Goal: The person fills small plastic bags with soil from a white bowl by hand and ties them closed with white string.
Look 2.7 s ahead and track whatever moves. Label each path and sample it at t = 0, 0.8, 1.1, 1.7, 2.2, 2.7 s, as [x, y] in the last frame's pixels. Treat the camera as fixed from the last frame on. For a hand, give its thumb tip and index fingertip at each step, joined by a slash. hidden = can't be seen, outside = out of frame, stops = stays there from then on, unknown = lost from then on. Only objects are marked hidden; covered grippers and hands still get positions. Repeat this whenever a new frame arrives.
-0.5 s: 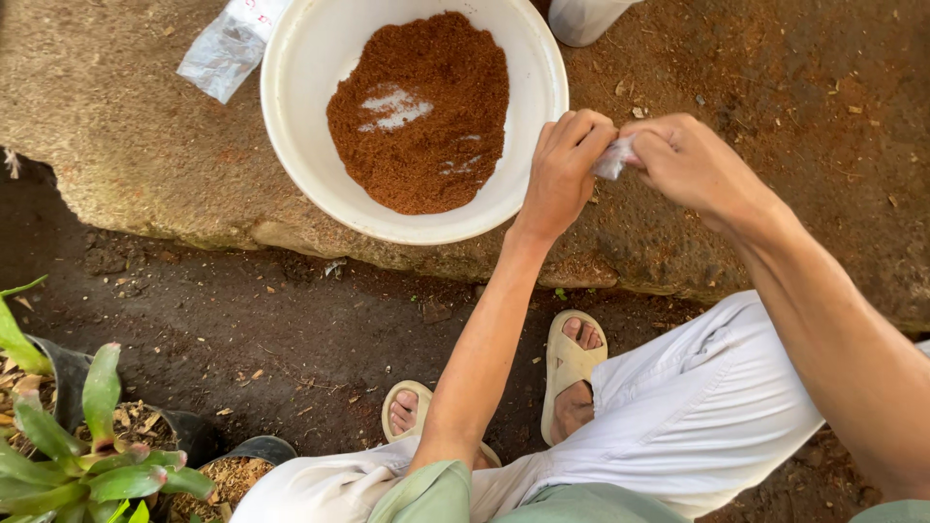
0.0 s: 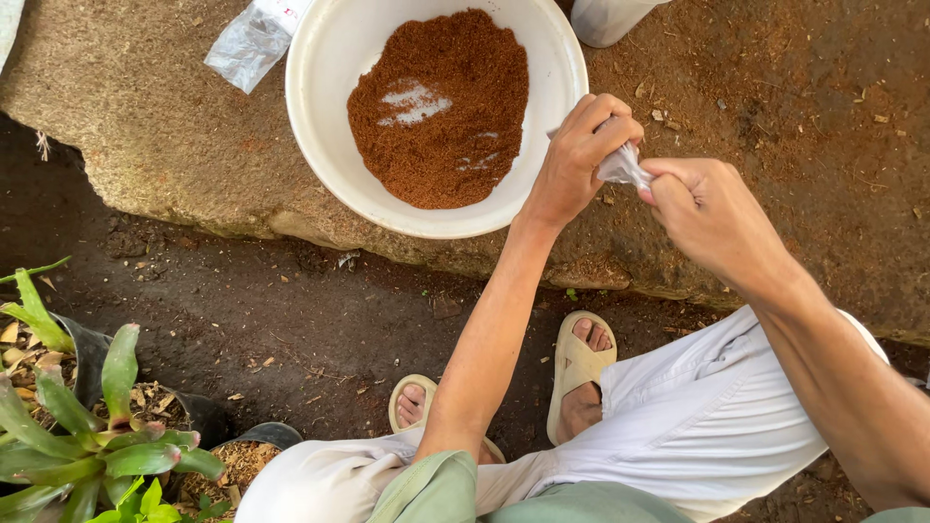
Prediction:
small clear plastic bag of soil: [616, 164] [613, 149] [598, 136] [575, 141] [585, 176] [568, 204]
left hand: [640, 144]/[636, 137] [604, 140]/[614, 121] [587, 140]/[610, 119] [577, 122]/[580, 114] [588, 194]/[584, 175] [580, 229]/[595, 187]
right hand: [659, 180]/[667, 211] [634, 149]/[630, 184] [624, 132]/[609, 148] [590, 178]/[601, 206] [608, 165]/[599, 126] [594, 188]/[588, 194]

